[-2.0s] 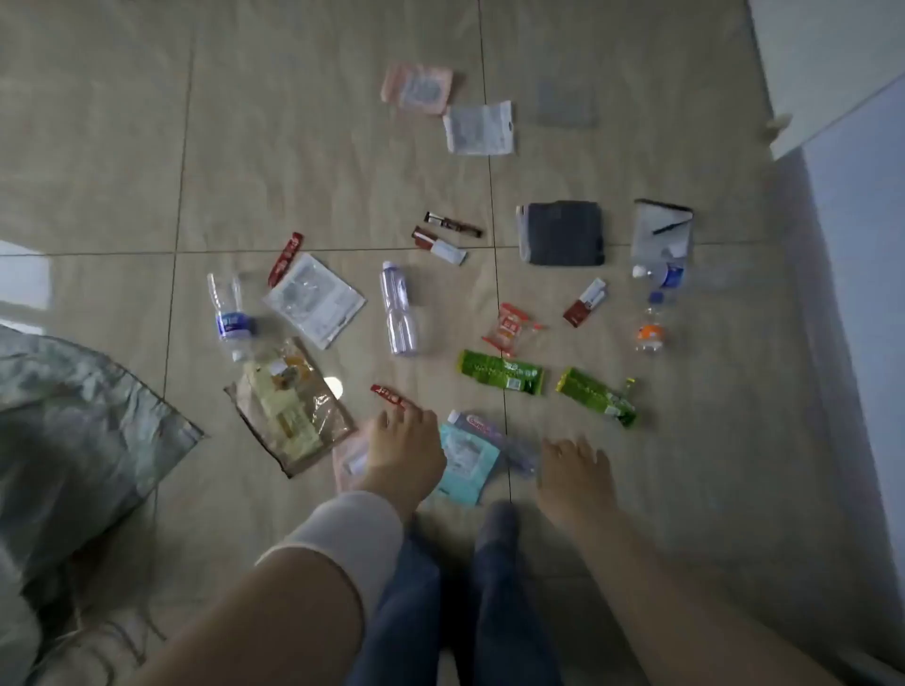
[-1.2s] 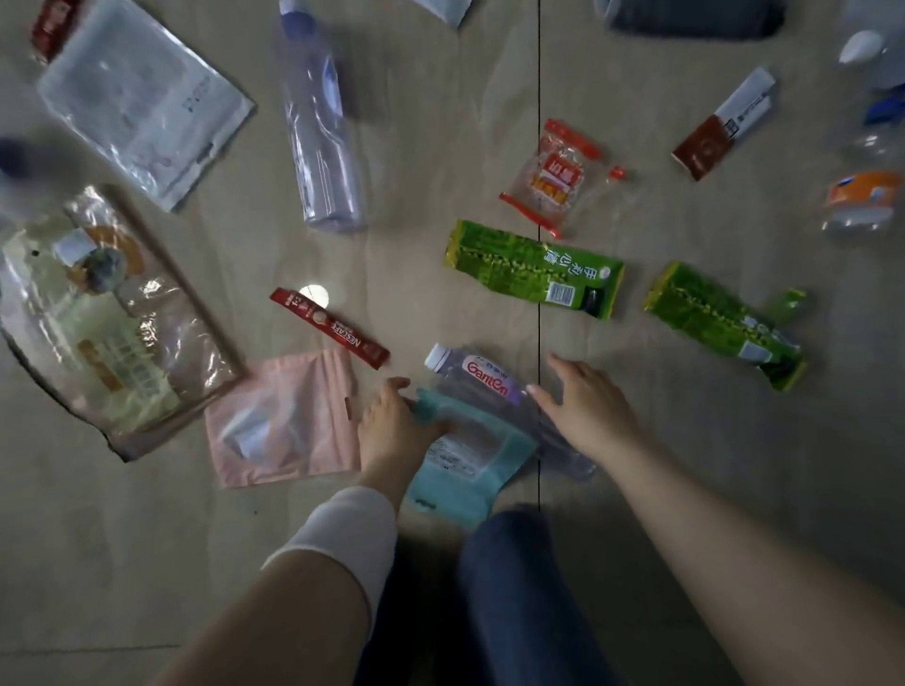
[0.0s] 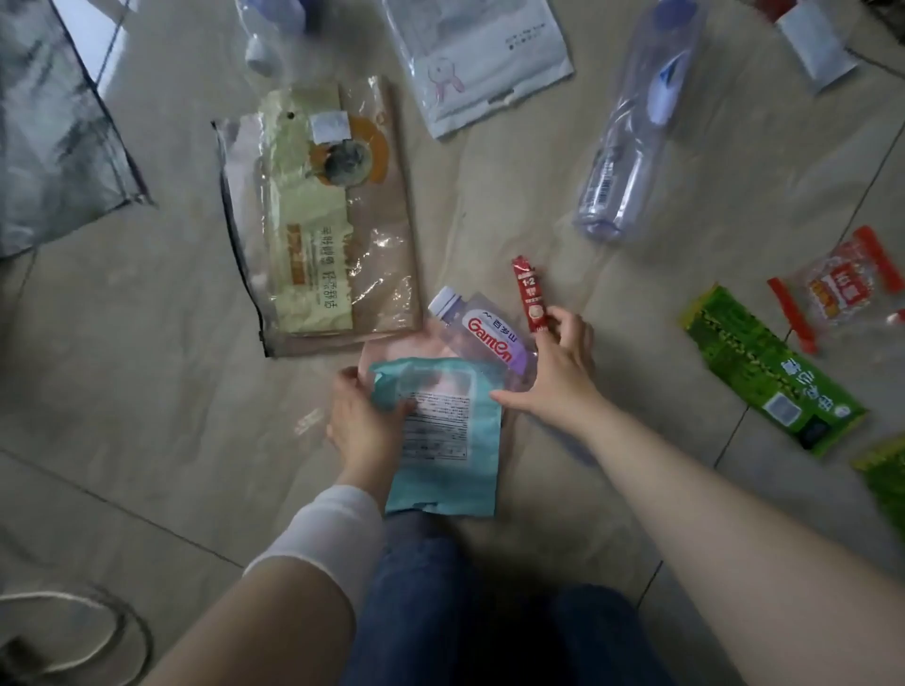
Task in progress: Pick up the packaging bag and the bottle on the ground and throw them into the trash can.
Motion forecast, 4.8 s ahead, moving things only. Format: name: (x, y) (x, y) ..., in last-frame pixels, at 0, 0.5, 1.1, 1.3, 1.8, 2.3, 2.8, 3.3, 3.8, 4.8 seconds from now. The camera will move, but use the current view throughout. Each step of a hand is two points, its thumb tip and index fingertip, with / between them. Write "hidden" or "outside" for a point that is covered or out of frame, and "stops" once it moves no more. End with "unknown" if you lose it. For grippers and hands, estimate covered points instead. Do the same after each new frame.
teal packaging pouch: (438, 434) (440, 466) (380, 262) (382, 278) (411, 351) (491, 286) (527, 100) (503, 94) outside hidden
pink packaging pouch: (410, 348) (461, 366) (433, 202) (433, 209) (477, 244) (578, 238) (608, 139) (577, 129) outside hidden
Ganten water bottle: (509, 356) (623, 377) (549, 196) (596, 203) (815, 395) (756, 393) outside (824, 250) outside hidden
red Nescafe stick sachet: (532, 300) (623, 315) (557, 183) (597, 198) hidden hidden hidden hidden hidden hidden
clear zip bag with yellow label: (320, 219) (320, 219) (317, 135) (321, 140) (406, 164) (512, 133) outside outside outside hidden
green snack wrapper: (772, 369) (772, 369) (772, 369) (772, 369) (772, 369) (725, 329) (822, 194) (780, 221) outside hidden
white pouch with rabbit print: (478, 50) (478, 50) (478, 50) (478, 50) (478, 50) (478, 50) (478, 50) outside outside hidden
left hand: (410, 398)/(361, 378) (399, 428)/(383, 435) (324, 225)/(304, 228) (321, 252)/(281, 220) (373, 302)/(368, 302) (473, 237)/(467, 243) (535, 21)/(506, 25) (497, 25)/outside outside unknown
right hand: (486, 393)/(526, 332) (560, 402)/(643, 304) (507, 216)/(557, 179) (542, 234)/(604, 190) (743, 427)/(803, 386) (725, 459)/(764, 402) (846, 240)/(868, 232) (753, 272)/(795, 273) outside unknown

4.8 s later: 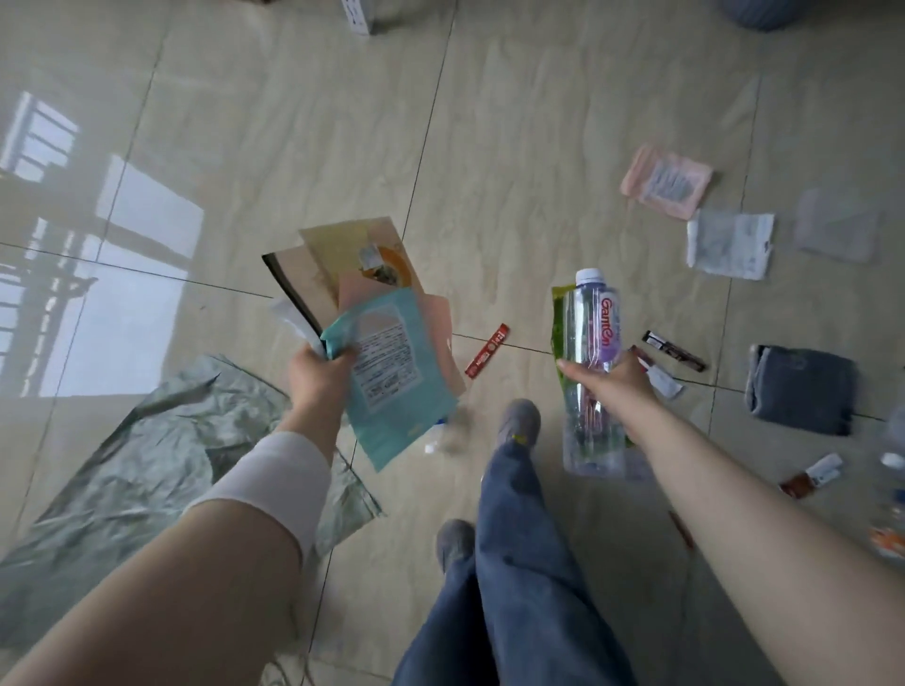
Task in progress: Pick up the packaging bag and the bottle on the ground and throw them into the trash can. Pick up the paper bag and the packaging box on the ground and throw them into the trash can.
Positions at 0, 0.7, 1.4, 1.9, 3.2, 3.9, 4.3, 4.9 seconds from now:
teal packaging pouch: (392, 371) (481, 60) outside outside hidden hidden hidden hidden
pink packaging pouch: (438, 339) (534, 37) outside outside hidden hidden hidden hidden
Ganten water bottle: (594, 371) (664, 97) outside outside hidden hidden hidden hidden
clear zip bag with yellow label: (346, 266) outside outside outside outside outside outside hidden
green snack wrapper: (561, 332) (633, 80) outside outside hidden hidden hidden hidden
white pouch with rabbit print: (297, 322) outside outside outside hidden hidden hidden hidden
left hand: (357, 343)/(341, 349) (454, 19)/(444, 27) outside outside outside outside (743, 75)/(780, 82) (665, 186)/(683, 192)
right hand: (550, 358)/(583, 360) (630, 58)/(646, 108) outside outside outside outside/(841, 9) (670, 163)/(707, 191) (644, 253)/(669, 275)

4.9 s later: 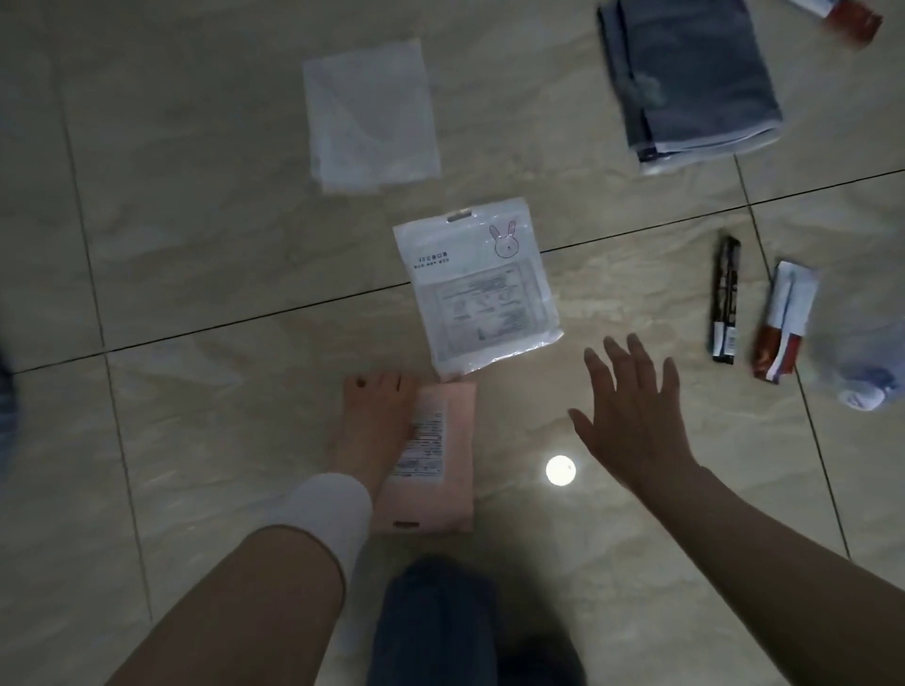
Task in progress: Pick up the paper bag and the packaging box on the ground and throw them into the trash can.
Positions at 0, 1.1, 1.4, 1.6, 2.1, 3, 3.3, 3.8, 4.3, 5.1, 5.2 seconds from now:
pink packaging pouch: (424, 455) (517, 348) (538, 345) (539, 301) (407, 130) (492, 110) (532, 97) (622, 13) outside outside outside
white pouch with rabbit print: (478, 287) (529, 267) (499, 384) (491, 322) (326, 121) (440, 93) (479, 78) outside outside outside outside
small clear plastic bag: (372, 117) (372, 117) (372, 117) (372, 117) (372, 117) (575, 106) (612, 103) (773, 46) outside outside outside
black stick sachet: (725, 298) (792, 301) (760, 319) (752, 302) (621, 82) (722, 86) (731, 116) outside outside (887, 615) (897, 616)
brown and white sachet: (785, 321) (812, 298) (804, 305) (790, 278) (649, 32) (704, 69) (773, 95) outside outside (894, 638) (899, 640)
dark gray folded bag: (689, 78) (689, 78) (689, 78) (689, 78) (689, 78) (662, 97) (682, 108) outside outside (838, 556) (851, 561)
red Nescafe stick sachet: hidden hidden hidden hidden hidden hidden hidden (876, 649) (876, 649) (893, 651) (898, 662)
left hand: (410, 442)/(404, 400) (523, 285)/(515, 258) (550, 277)/(541, 266) (547, 237)/(536, 225) (400, 50)/(381, 59) (490, 31)/(468, 29) (537, 17)/(517, 10) outside outside outside outside
right hand: (581, 438)/(602, 373) (791, 307)/(795, 331) (749, 330)/(761, 325) (743, 301)/(812, 276) (607, 69)/(613, 75) (707, 71)/(735, 86) (722, 99)/(762, 117) outside outside (891, 632)/(878, 654) (887, 638)/(893, 659)

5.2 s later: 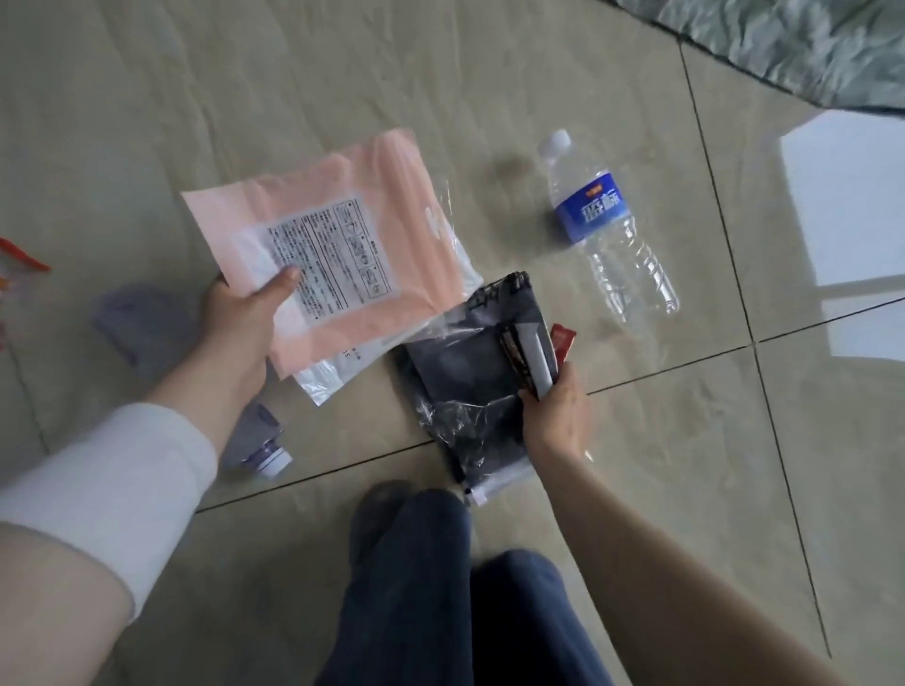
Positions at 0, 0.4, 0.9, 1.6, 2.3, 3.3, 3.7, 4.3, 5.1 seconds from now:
pink packaging pouch: (328, 255) (317, 248) (329, 210) (84, 410) hidden hidden hidden outside hidden
white pouch with rabbit print: (339, 371) (351, 400) (382, 324) (254, 549) hidden hidden hidden hidden hidden
small clear plastic bag: (458, 248) (482, 242) (456, 200) (306, 273) hidden hidden hidden hidden hidden
black stick sachet: (516, 356) (639, 347) (561, 247) (571, 237) hidden hidden hidden hidden hidden
brown and white sachet: (537, 356) (667, 339) (585, 230) (608, 159) hidden hidden hidden hidden hidden
dark gray folded bag: (470, 389) (591, 365) (530, 279) (496, 274) hidden hidden hidden hidden hidden
red Nescafe stick sachet: (561, 344) (677, 318) (589, 216) hidden hidden hidden hidden hidden hidden
blue-label water bottle: (605, 226) (605, 226) (602, 200) hidden hidden hidden hidden outside hidden
left hand: (300, 262)/(282, 263) (273, 256)/(256, 270) (315, 225)/(298, 230) (18, 470)/(62, 478) unknown
right hand: (529, 392)/(550, 381) (653, 385)/(670, 386) (582, 266)/(599, 252) (550, 258)/(604, 256) unknown

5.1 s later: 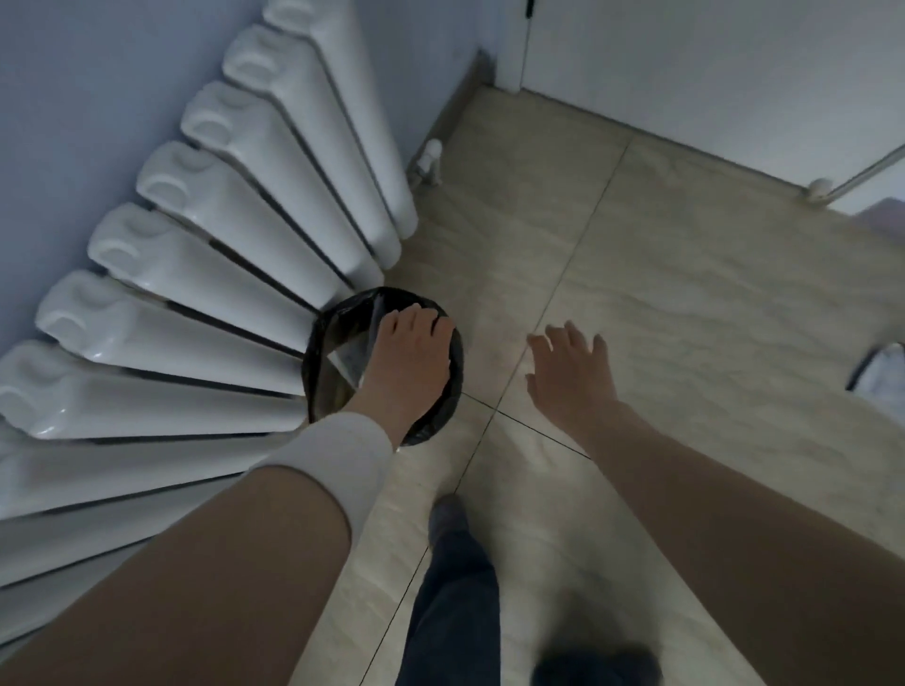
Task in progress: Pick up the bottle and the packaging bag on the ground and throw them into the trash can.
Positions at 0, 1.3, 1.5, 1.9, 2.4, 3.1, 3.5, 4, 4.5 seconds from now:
left hand: (444, 348)/(441, 314) outside outside outside outside outside outside outside outside
right hand: (532, 365)/(534, 329) outside outside outside outside outside outside outside outside

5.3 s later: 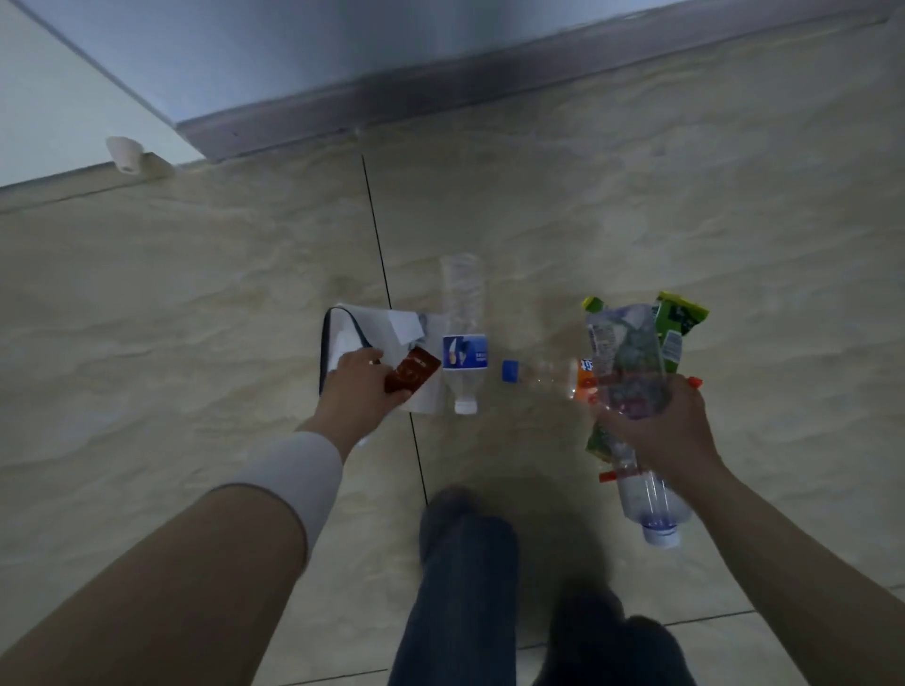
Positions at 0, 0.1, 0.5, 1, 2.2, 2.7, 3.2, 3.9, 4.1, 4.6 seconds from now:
clear purple-tinted bottle: (636, 417) (620, 396) (591, 381) (551, 409) (589, 420) (611, 427) (632, 409) hidden hidden hidden
red and clear snack wrapper: (629, 410) (611, 393) (581, 388) (553, 415) (595, 419) (590, 416) (577, 403) outside hidden hidden
torn green snack wrapper: (670, 332) (654, 311) (607, 304) (537, 349) (575, 365) (612, 339) (666, 319) hidden hidden hidden
brown and white sachet: (412, 371) (418, 363) (417, 341) (348, 418) (483, 327) (412, 378) (410, 406) hidden hidden hidden
frosted bag with black zipper: (379, 339) (379, 339) (389, 368) (375, 418) (504, 336) (439, 383) (442, 411) outside hidden hidden
blue-label water bottle: (464, 337) (464, 337) (464, 337) (464, 337) (472, 263) (378, 310) (370, 327) hidden hidden hidden
small orange-label bottle: (554, 376) (554, 376) (554, 376) (554, 376) (610, 361) (645, 375) hidden hidden hidden hidden
left hand: (407, 389)/(393, 378) (409, 373)/(396, 363) (406, 359)/(399, 324) (366, 417)/(353, 413) (495, 324)/(452, 299) (424, 369)/(394, 367) (420, 395)/(393, 390) unknown
right hand: (590, 405)/(614, 393) (578, 394)/(596, 380) (553, 398)/(580, 366) (565, 456)/(561, 388) (580, 443)/(587, 383) (579, 417)/(603, 397) (598, 390)/(601, 386) unknown

